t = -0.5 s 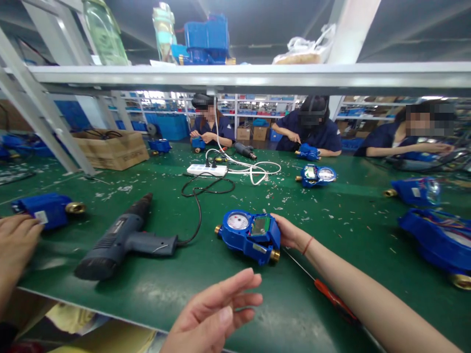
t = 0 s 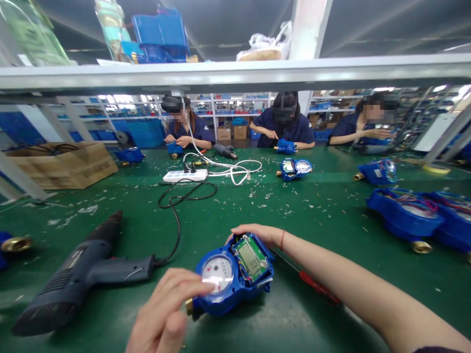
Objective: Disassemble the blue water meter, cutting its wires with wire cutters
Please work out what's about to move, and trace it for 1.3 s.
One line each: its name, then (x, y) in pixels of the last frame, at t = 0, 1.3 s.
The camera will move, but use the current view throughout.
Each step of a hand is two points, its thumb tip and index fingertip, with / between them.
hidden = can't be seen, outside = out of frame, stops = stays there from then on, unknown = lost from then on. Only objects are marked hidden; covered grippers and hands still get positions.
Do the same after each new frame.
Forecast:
blue water meter with LCD: (232, 274) (251, 285)
right hand: (226, 229)/(226, 243) (257, 273)/(253, 227)

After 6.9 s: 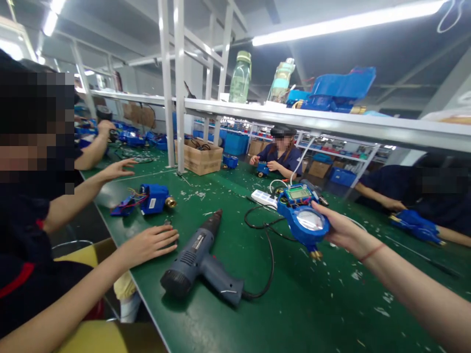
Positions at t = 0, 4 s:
blue water meter with LCD: (303, 215) (267, 206)
left hand: (150, 228)/(178, 230) outside
right hand: (306, 201)/(298, 207) outside

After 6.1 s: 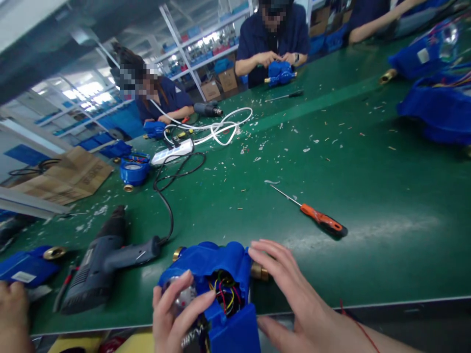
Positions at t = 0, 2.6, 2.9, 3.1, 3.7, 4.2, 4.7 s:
blue water meter with loose display module: (210, 292) (193, 305) (198, 304) (201, 294) (210, 256) (218, 240) (219, 247)
right hand: (264, 314)/(247, 259) (241, 309)/(219, 289) (246, 308)/(225, 277) (240, 310)/(235, 250) (214, 253)/(203, 207) (236, 212)/(233, 204) (206, 242)/(221, 197)

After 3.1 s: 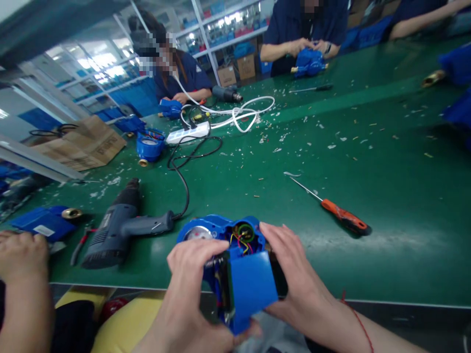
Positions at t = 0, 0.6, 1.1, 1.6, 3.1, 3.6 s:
blue water meter with loose display module: (224, 267) (239, 232) (241, 220) (242, 227) (225, 267) (230, 258)
left hand: (252, 308)/(226, 247) (258, 197)/(247, 181) (247, 222)/(236, 193) (251, 249)/(222, 205) (212, 298)/(213, 257) (227, 230)/(226, 201)
right hand: (256, 288)/(261, 231) (247, 228)/(237, 184) (267, 194)/(261, 187) (236, 218)/(249, 179) (226, 218)/(226, 186) (226, 308)/(216, 300)

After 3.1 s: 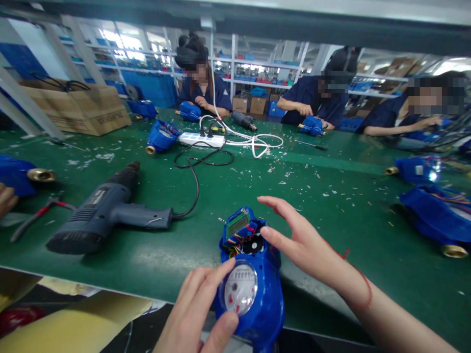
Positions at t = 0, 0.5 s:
left hand: (232, 309)/(236, 265) (248, 242)/(243, 214)
right hand: (260, 230)/(258, 200) (245, 322)/(234, 313)

